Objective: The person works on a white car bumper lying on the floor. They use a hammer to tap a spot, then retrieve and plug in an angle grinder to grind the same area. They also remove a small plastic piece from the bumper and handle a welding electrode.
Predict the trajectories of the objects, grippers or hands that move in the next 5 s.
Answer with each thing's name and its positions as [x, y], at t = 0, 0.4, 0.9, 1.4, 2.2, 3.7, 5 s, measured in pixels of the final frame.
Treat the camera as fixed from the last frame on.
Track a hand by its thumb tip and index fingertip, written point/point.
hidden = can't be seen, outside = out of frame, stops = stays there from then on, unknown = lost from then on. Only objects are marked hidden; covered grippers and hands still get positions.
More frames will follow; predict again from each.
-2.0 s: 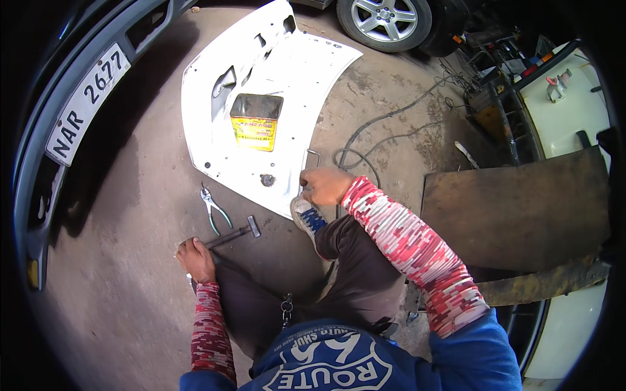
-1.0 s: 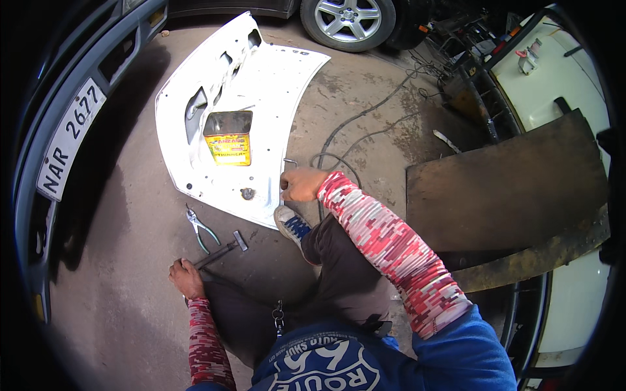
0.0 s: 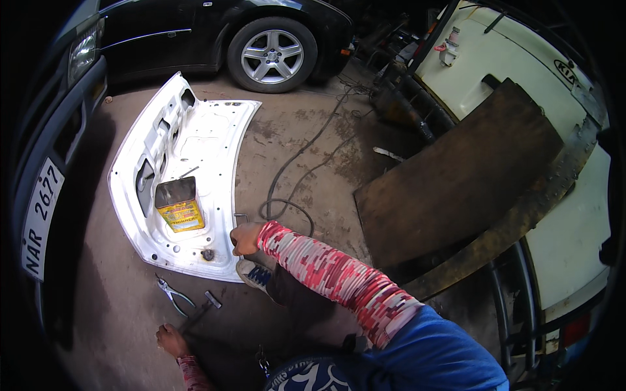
small metal hammer with dark handle: [202, 310] [202, 310] [202, 310] [202, 310] [200, 308] [192, 254] [238, 257]
left hand: [166, 323]/[164, 326] [166, 328]/[165, 330] [168, 335]/[169, 338] [169, 333]/[170, 337] [196, 312]/[192, 310] [189, 251]/[189, 264] [237, 258]/[231, 255]
right hand: [236, 254]/[239, 245] [232, 255]/[236, 246] [232, 257]/[236, 248] [230, 257]/[236, 248] [232, 235]/[235, 235] [240, 281]/[248, 282] [254, 286]/[256, 287]

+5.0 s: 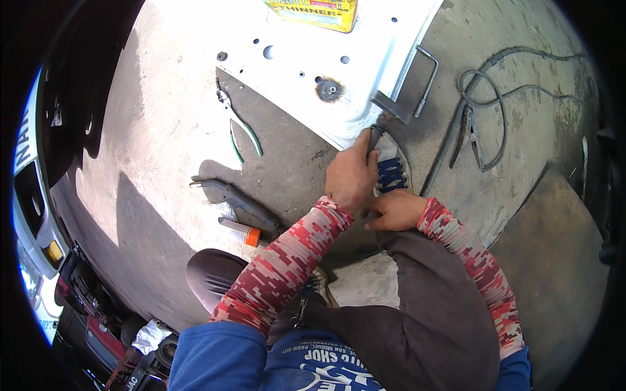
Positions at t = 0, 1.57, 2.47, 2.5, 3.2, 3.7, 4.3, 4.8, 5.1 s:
small metal hammer with dark handle: [376, 134] [306, 114] [298, 105] [296, 103] [288, 96] [302, 102] [319, 114] [339, 126] [320, 132]
left hand: [375, 154]/[366, 131] [311, 141]/[305, 146] [303, 115]/[286, 130] [303, 115]/[286, 130] [300, 106]/[287, 125] [309, 112]/[291, 129] [321, 134]/[305, 136] [342, 141]/[326, 142] [323, 149]/[305, 153]
right hand: [368, 228]/[368, 216] [365, 216]/[367, 209] stops

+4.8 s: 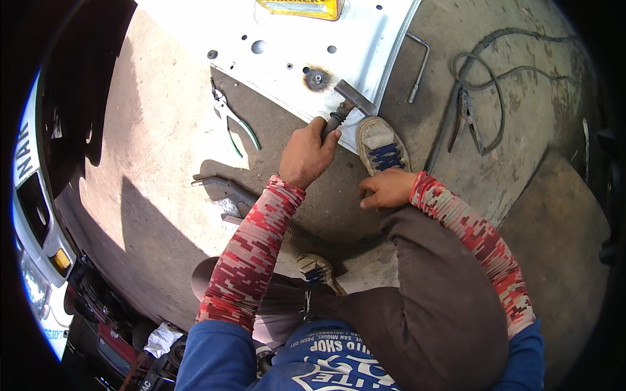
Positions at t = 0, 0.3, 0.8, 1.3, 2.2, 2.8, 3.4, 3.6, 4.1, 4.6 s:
small metal hammer with dark handle: [335, 119] [318, 127] [302, 180] [317, 175] stops
left hand: [338, 133]/[323, 135] [320, 142]/[303, 146] [297, 222]/[293, 212] [304, 251]/[301, 238] [298, 245]/[294, 235] [323, 240]/[320, 223] [225, 329]/[200, 296] [297, 371]/[270, 329] unknown
right hand: [363, 207]/[365, 198] [363, 205]/[364, 196] [357, 201]/[359, 198] [355, 192]/[356, 194] [357, 190]/[358, 192] [396, 187]/[395, 172] outside/[337, 387] outside unknown

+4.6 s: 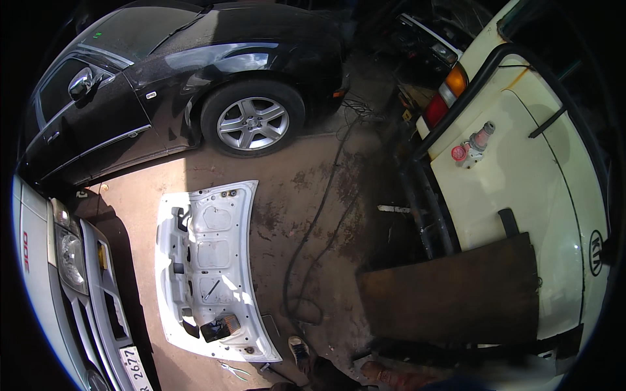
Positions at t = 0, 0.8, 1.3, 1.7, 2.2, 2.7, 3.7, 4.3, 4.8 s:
left hand: [276, 360]/[271, 359] [206, 222]/[204, 221] [246, 149]/[242, 149] [278, 96]/[276, 99] [319, 63]/[319, 64] [341, 55]/[338, 57] [412, 56]/[409, 58] [393, 47]/[390, 49] [376, 39]/[373, 41]
right hand: [363, 373]/[362, 371] [376, 235]/[372, 238] [371, 194]/[372, 194] [394, 101]/[393, 104] [390, 95]/[389, 95] [397, 76]/[398, 83] [436, 71]/[437, 77] [425, 68]/[426, 74] [403, 57]/[405, 63]

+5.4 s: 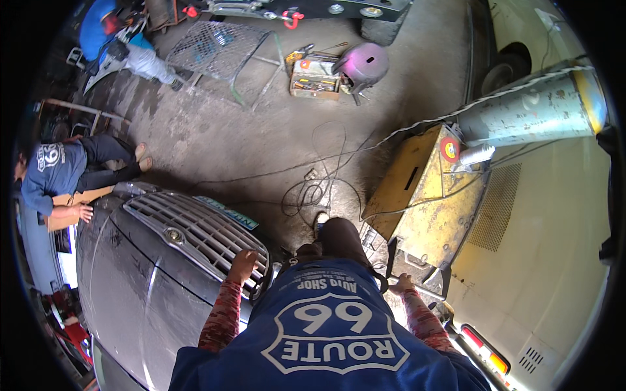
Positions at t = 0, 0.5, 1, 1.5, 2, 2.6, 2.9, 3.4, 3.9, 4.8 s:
left hand: [256, 253]/[258, 256] [295, 175]/[295, 181] [423, 3]/[426, 8] outside unknown
right hand: [382, 286]/[405, 273] [402, 234]/[406, 234] [457, 25]/[455, 25] [502, 14]/[500, 16] [531, 7]/[532, 9] unknown

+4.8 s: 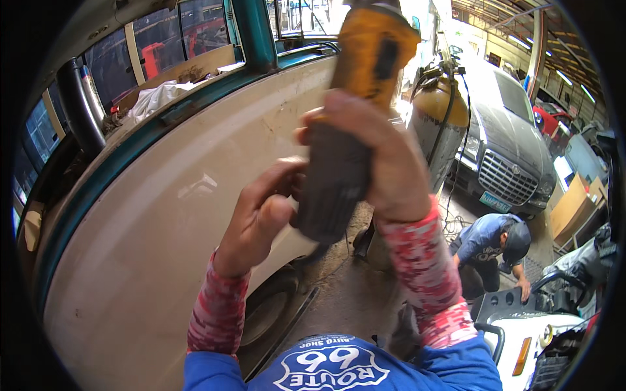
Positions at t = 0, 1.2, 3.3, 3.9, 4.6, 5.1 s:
yellow and black corded angle grinder: [354, 122] hidden outside outside outside outside
left hand: [287, 200]/[303, 168] [366, 29]/[365, 30] unknown

